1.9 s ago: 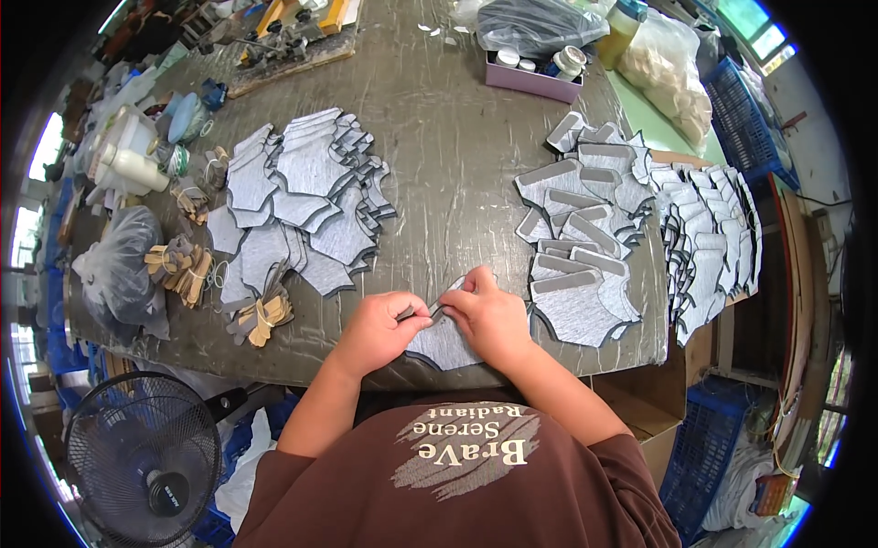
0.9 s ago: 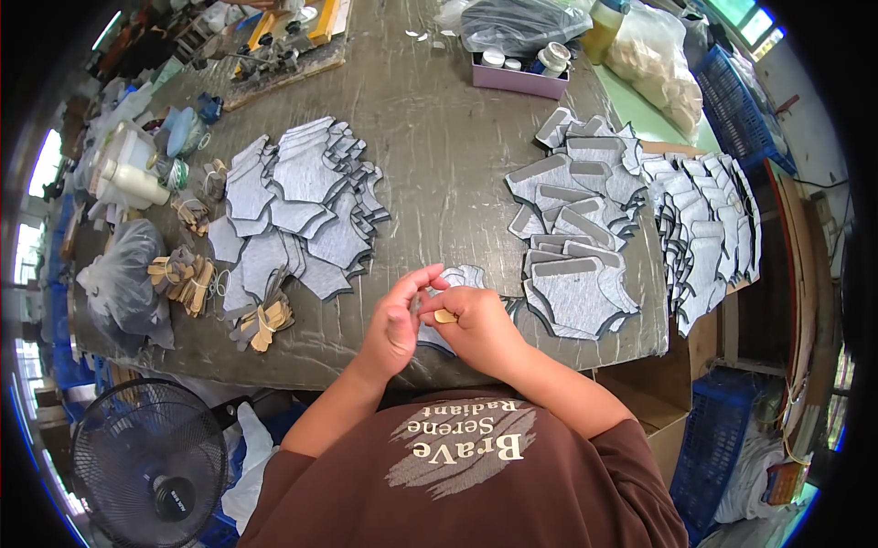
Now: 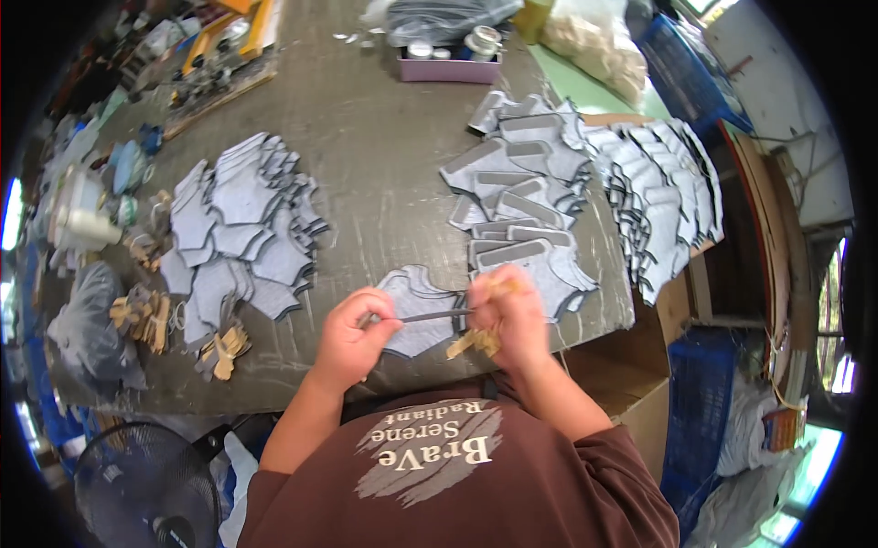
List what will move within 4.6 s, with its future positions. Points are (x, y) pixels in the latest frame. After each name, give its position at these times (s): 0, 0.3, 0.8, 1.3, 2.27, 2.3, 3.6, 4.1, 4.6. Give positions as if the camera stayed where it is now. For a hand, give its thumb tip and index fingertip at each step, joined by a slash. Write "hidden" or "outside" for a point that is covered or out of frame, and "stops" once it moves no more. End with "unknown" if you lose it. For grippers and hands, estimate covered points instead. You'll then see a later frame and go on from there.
light gray fabric panel: (416, 312) (416, 312) (416, 312) (416, 312) (416, 312) (416, 312) (392, 361) (509, 322) (531, 285)
gray adhesive strip: (432, 315) (417, 368) (379, 328) (348, 299) (388, 324) (388, 324) (372, 331) (445, 295) (524, 255)
small bunch of tan-backed strips: (365, 322) (369, 343) (321, 352) (308, 352) (330, 346) (330, 346) (339, 355) hidden hidden
tan backing paper scraps: (480, 336) (650, 334) hidden hidden hidden hidden hidden hidden hidden
curled tan backing paper: hidden (469, 376) (469, 376) (582, 377) hidden hidden hidden hidden hidden
left hand: (400, 332)/(389, 327) (387, 360)/(382, 355) (346, 331)/(341, 331) (318, 314)/(320, 312) (357, 334)/(354, 337) (357, 334)/(354, 338) (358, 327)/(362, 324) (356, 320)/(356, 314) (377, 324)/(380, 291)
right hand: (496, 289)/(497, 291) (664, 328)/(662, 331) (622, 313)/(627, 312) (591, 376)/(591, 372) (427, 362)/(413, 348) (427, 362)/(412, 347) (388, 351)/(379, 333) (492, 292)/(495, 287) (379, 325)/(378, 318)

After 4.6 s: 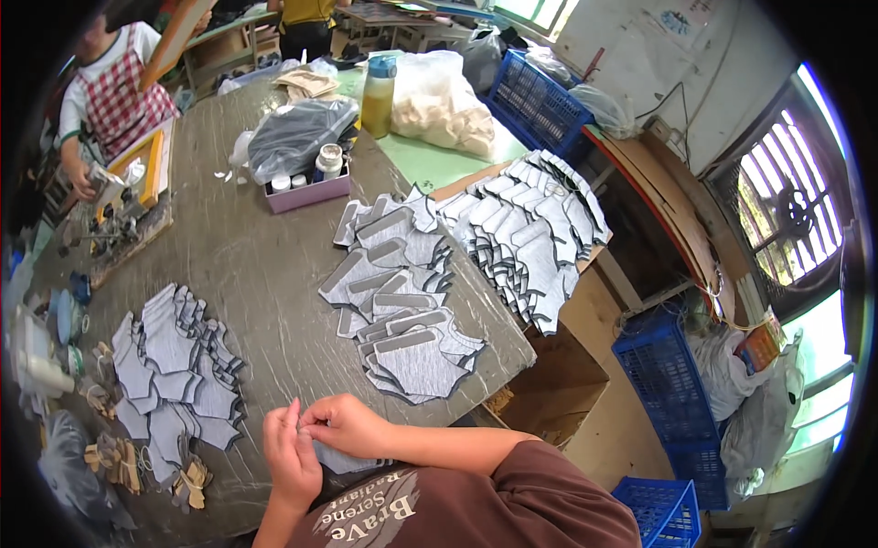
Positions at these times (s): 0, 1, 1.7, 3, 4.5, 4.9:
light gray fabric panel: (343, 459) (343, 459) (343, 459) (338, 440) (410, 364) (410, 364)
gray adhesive strip: hidden (331, 430) (320, 425) (335, 424) (402, 342) (402, 342)
left hand: (301, 433)/(295, 406) (314, 429)/(312, 419) (298, 440)/(297, 443) (341, 457)/(327, 429) (318, 436)/(314, 429) (303, 428)/(303, 429)
right hand: (305, 434)/(304, 429) (325, 423)/(324, 430) (357, 441)/(347, 433) (348, 427)/(352, 420) (334, 422)/(334, 424) (365, 442)/(364, 434)

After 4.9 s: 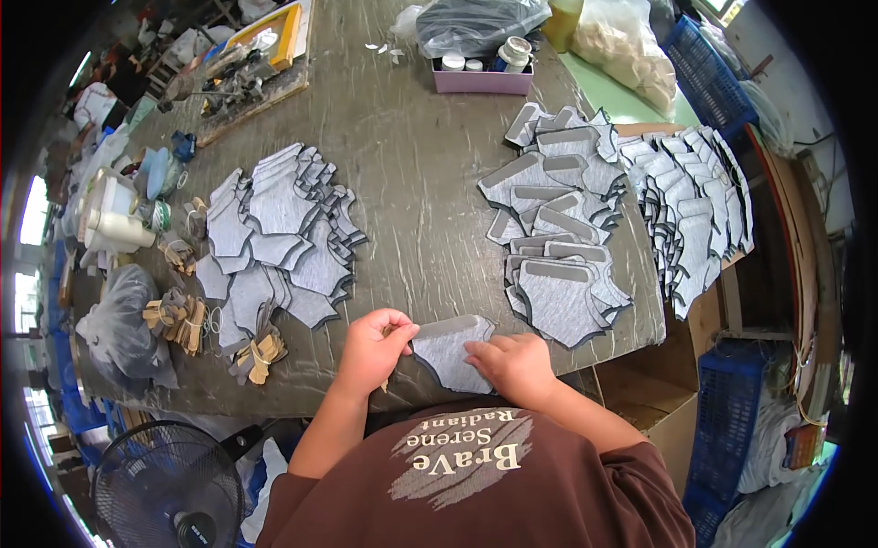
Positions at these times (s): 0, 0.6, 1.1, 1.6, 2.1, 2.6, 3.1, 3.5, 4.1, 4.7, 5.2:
light gray fabric panel: (451, 353) (451, 353) (458, 359) (456, 360) (503, 364) (574, 299) stops
gray adhesive strip: (444, 326) (446, 330) (451, 331) hidden hidden hidden (553, 271) stops
gray adhesive strip: hidden hidden hidden hidden hidden hidden hidden hidden (471, 336) (434, 326) (443, 345)
left hand: (411, 328)/(410, 329) (420, 330)/(417, 334) (420, 339)/(412, 340) (415, 373)/(441, 357) (430, 344)/(427, 346) (413, 336)/(412, 312) (468, 372)/(446, 287) (453, 369)/(449, 296) (461, 351)/(453, 347) (400, 336)/(399, 336) (409, 351)/(409, 353)
right hand: (470, 362)/(474, 353) (477, 365)/(470, 353) (473, 346)/(474, 321) (478, 368)/(474, 361) (526, 355)/(531, 349) (529, 300)/(526, 298) (425, 343)/(428, 342) (429, 348)/(428, 347) (511, 315)/(512, 315) (679, 338)/(685, 334) (483, 388)/(474, 374)

